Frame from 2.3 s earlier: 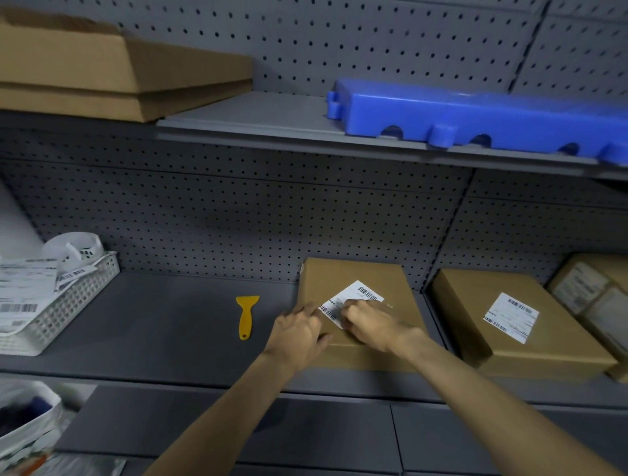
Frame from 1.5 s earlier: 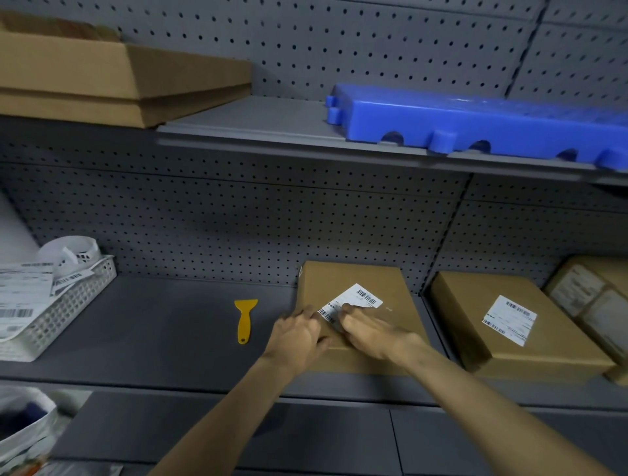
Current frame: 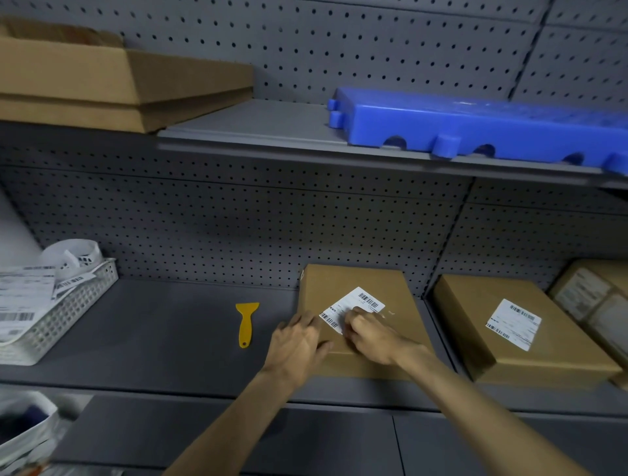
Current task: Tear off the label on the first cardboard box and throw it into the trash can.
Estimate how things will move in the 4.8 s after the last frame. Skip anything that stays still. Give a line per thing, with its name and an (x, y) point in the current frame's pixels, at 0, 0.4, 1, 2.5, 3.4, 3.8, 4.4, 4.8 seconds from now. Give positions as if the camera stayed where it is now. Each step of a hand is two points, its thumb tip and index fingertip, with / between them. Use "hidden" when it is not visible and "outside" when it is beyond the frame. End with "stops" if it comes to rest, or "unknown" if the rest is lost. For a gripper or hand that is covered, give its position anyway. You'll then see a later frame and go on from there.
white shipping label: (351, 307) (351, 307) (347, 306) (373, 290) (400, 281) (373, 324) (328, 293) (337, 312)
left hand: (333, 337)/(320, 321) (332, 336)/(321, 326) (331, 337)/(317, 333) (345, 347)/(315, 334) (354, 344)/(327, 328) (381, 329)/(376, 270) (353, 317)/(336, 314) (335, 302)/(339, 292)
right hand: (351, 328)/(349, 328) (347, 322)/(352, 327) (352, 315)/(355, 321) (393, 281)/(390, 281) (416, 279)/(418, 285) (375, 313)/(377, 323) (397, 316)/(392, 320) (395, 318)/(401, 320)

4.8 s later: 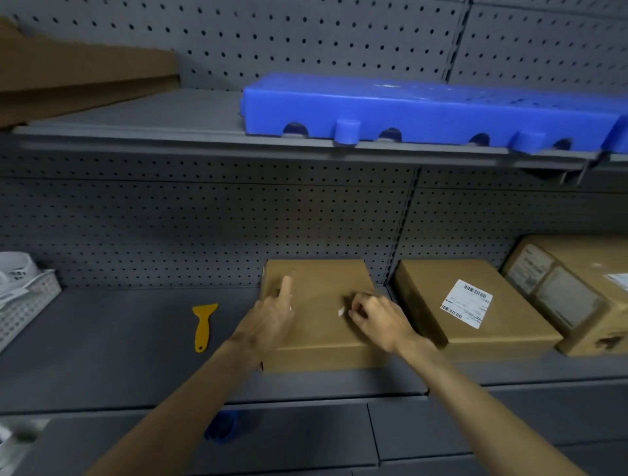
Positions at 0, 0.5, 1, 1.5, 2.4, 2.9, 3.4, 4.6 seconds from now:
left hand: (287, 298)/(291, 288) (311, 306)/(289, 310) (297, 314)/(292, 319) stops
right hand: (350, 309)/(356, 310) (339, 303)/(344, 300) (349, 300)/(354, 301) (348, 300)/(349, 301) (333, 307)/(334, 305) (322, 324)/(323, 327) stops

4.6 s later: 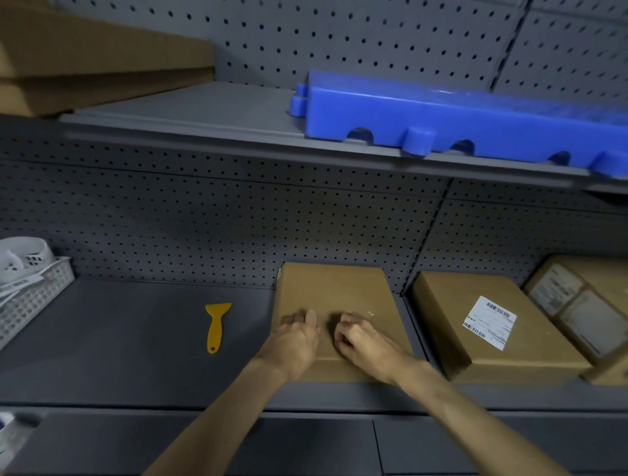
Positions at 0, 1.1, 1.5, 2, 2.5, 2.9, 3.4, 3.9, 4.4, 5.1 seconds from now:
right hand: (338, 335)/(340, 340) (338, 335)/(341, 339) (339, 337)/(341, 342) (339, 335)/(340, 344) (338, 332)/(339, 339) (338, 339)/(339, 349) (331, 318)/(330, 316) (342, 309)/(342, 314) (341, 315)/(339, 318) (350, 303)/(353, 298)

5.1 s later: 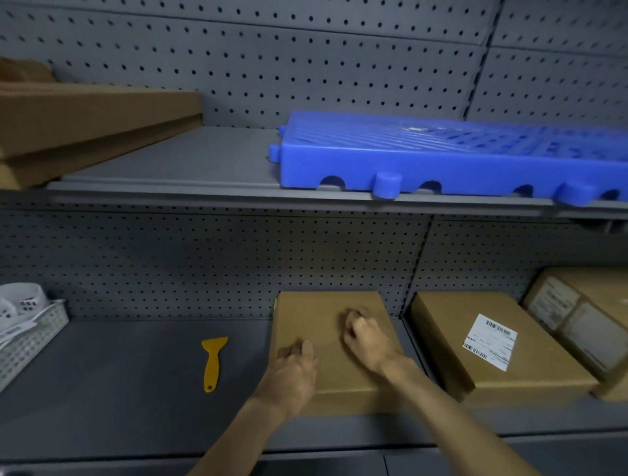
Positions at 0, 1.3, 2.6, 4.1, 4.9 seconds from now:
white shipping label: hidden (474, 341) outside outside outside
left hand: (317, 352)/(313, 354) (500, 351)/(467, 343) outside outside outside
right hand: (347, 331)/(350, 325) (537, 363)/(538, 365) outside outside outside

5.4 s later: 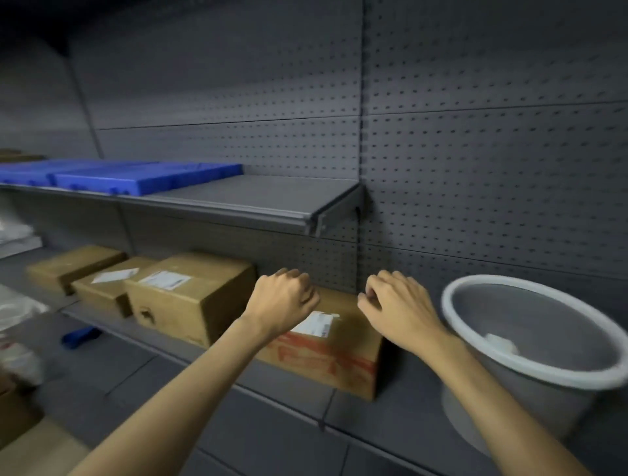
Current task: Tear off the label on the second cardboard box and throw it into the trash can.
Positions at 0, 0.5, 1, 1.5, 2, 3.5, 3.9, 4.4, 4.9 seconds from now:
left hand: (315, 289)/(299, 298) (99, 294)/(82, 307) (12, 285)/(1, 295) (39, 262)/(25, 268) (68, 265)/(66, 268) (77, 277)/(90, 280) (84, 280)/(90, 279) (84, 279)/(91, 278) (77, 277)/(92, 279)
right hand: (361, 293)/(373, 299) (155, 292)/(172, 293) (56, 281)/(76, 283) (68, 262)/(83, 264) (89, 264)/(100, 265) (87, 276)/(100, 276) stops

